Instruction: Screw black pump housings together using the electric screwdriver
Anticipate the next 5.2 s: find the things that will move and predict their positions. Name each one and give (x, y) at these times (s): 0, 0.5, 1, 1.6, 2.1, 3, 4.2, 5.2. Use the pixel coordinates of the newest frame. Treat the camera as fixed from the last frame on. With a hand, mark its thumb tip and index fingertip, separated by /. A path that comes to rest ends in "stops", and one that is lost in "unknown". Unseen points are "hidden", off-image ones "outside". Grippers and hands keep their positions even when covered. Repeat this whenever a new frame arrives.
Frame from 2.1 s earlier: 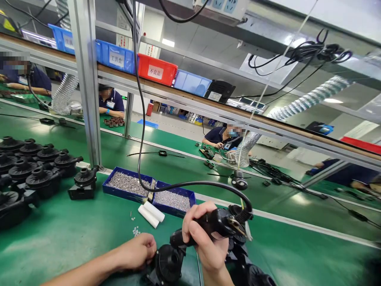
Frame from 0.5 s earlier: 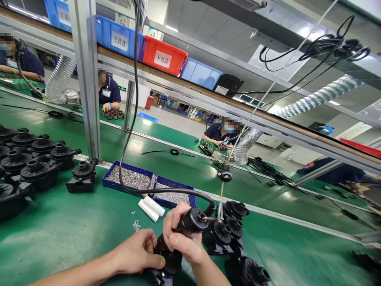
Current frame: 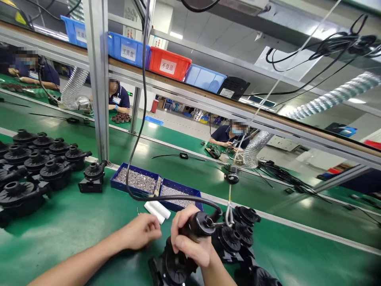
black electric screwdriver: (193, 229) (194, 216) (216, 226) (206, 232) (192, 221) (188, 227) (201, 218) (197, 217)
black pump housing: (174, 266) (174, 266) (174, 266) (174, 266) (169, 253) (167, 252) (177, 253) (177, 253)
left hand: (153, 225)/(152, 228) (139, 210)/(139, 216) (140, 214)/(146, 218) (166, 237)/(152, 240) (159, 252)/(162, 245) (160, 252)/(160, 242) (133, 213)/(136, 216) (156, 227)/(155, 233)
right hand: (175, 237)/(180, 227) (176, 208)/(179, 209) (201, 212)/(207, 215) (191, 223)/(197, 222) (181, 214)/(186, 212) (172, 224)/(178, 222) (186, 206)/(190, 208) (186, 204)/(192, 205)

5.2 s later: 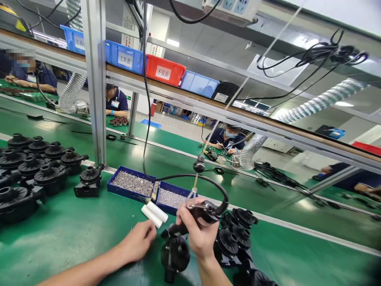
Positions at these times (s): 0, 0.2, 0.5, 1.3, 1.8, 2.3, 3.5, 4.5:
black electric screwdriver: (193, 219) (200, 225) (198, 228) (192, 224) (191, 221) (190, 222) (211, 224) (196, 224)
left hand: (153, 231)/(152, 236) (168, 250)/(162, 256) (164, 251)/(162, 256) (174, 256)/(163, 251) (174, 257)/(163, 251) (175, 257)/(163, 249) (129, 216)/(134, 220) (163, 244)/(160, 247)
right hand: (182, 206)/(188, 207) (193, 212)/(200, 212) (190, 219)/(195, 218) (181, 228)/(185, 219) (182, 231)/(185, 220) (184, 233)/(187, 221) (197, 210)/(204, 211) (184, 214)/(190, 214)

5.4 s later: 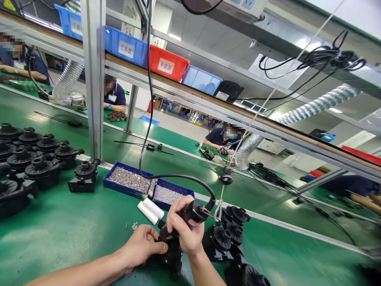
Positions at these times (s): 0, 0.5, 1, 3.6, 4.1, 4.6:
black electric screwdriver: (186, 218) (184, 215) (186, 217) hidden hidden (282, 264)
black pump housing: (84, 176) (84, 176) (84, 176) (84, 186) outside (187, 269)
left hand: (170, 246)/(158, 241) (173, 268)/(169, 220) (170, 271)/(169, 219) (90, 174)/(95, 168) (153, 277)/(157, 249) (134, 221)/(136, 223)

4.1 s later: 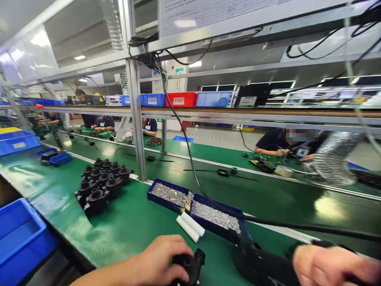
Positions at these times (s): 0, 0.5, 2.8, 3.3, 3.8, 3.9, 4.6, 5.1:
black electric screwdriver: hidden (312, 268) hidden hidden hidden (223, 222) stops
black pump housing: (188, 269) (206, 255) hidden hidden hidden (211, 265) (216, 271) (217, 271)
left hand: outside/(196, 261) (176, 235)/(177, 238) unknown

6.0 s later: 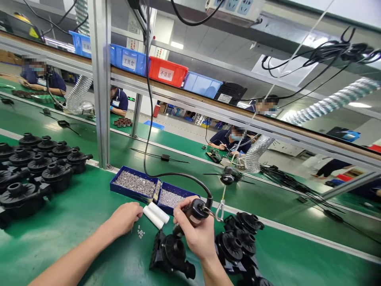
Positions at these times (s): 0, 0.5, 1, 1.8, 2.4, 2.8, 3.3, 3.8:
black electric screwdriver: (192, 216) (206, 219) (208, 219) (214, 221) (210, 219) (211, 222) (202, 227) (197, 220)
black pump housing: (171, 254) (171, 254) (171, 254) (171, 254) (171, 254) (171, 254) (171, 254) (178, 264)
right hand: (177, 206)/(181, 208) (190, 206)/(193, 209) (191, 208)/(193, 208) (193, 208)/(199, 209) (190, 209)/(195, 209) (191, 212)/(195, 212) (185, 220)/(189, 218) (185, 218)/(188, 214)

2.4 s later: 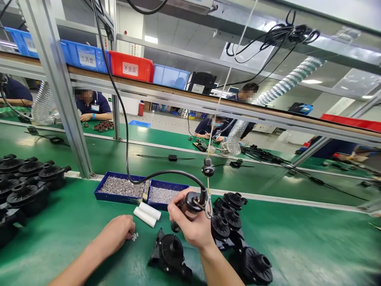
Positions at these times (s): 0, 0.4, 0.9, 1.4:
black electric screwdriver: (189, 209) (190, 212) (182, 218) (178, 213)
left hand: (125, 235)/(128, 240) (152, 232)/(149, 243) (164, 236)/(151, 250) (157, 249)/(159, 246)
right hand: (170, 204)/(175, 202) (170, 206)/(175, 205) (165, 215)/(170, 212) (165, 213)/(170, 208)

